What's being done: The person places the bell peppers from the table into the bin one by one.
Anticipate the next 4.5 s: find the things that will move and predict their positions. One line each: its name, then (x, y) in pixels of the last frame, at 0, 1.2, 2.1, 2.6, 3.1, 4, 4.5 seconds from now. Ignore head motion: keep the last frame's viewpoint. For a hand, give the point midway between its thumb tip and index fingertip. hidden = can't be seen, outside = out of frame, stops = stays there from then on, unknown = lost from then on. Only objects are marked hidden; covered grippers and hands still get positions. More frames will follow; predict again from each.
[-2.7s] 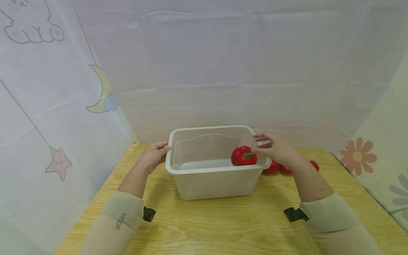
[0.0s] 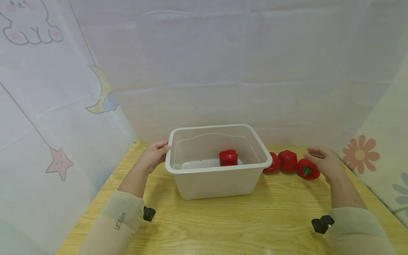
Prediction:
right hand: (312, 151) (317, 162) (319, 164) (319, 168) (318, 169) (321, 158) unknown

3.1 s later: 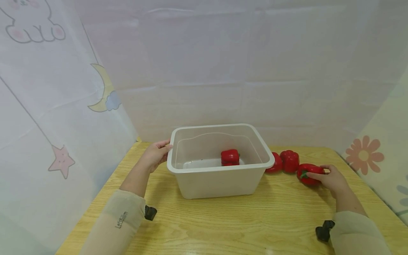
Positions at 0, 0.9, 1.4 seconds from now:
red bell pepper: (310, 174) (313, 162) hidden
right hand: (321, 170) (324, 159) unknown

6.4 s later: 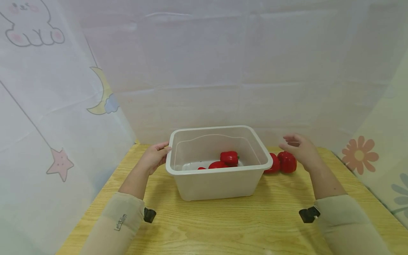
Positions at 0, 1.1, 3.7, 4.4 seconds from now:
red bell pepper: (288, 163) (286, 162) (287, 150) (278, 135)
right hand: (287, 141) (297, 151) (296, 147) (288, 133)

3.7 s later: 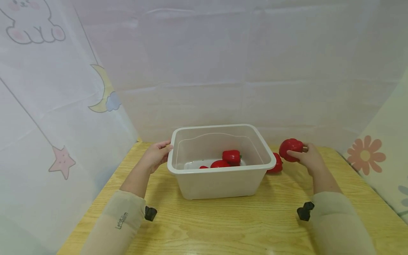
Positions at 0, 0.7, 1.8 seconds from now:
red bell pepper: (291, 150) (283, 135) (253, 136)
right hand: (300, 147) (292, 132) (261, 133)

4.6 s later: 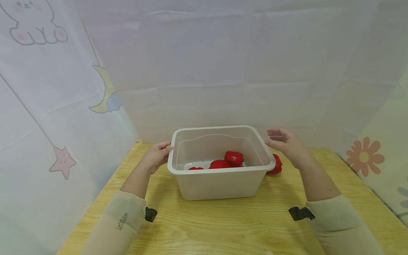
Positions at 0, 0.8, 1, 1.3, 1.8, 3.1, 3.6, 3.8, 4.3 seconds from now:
right hand: (271, 136) (285, 146) (284, 150) (283, 154) (279, 158) (279, 166) (281, 166) (282, 166) (286, 161)

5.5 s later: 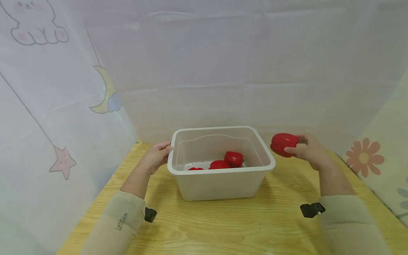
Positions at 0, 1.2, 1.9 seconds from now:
red bell pepper: (284, 145) (264, 138) (249, 145)
right hand: (294, 144) (275, 137) (258, 145)

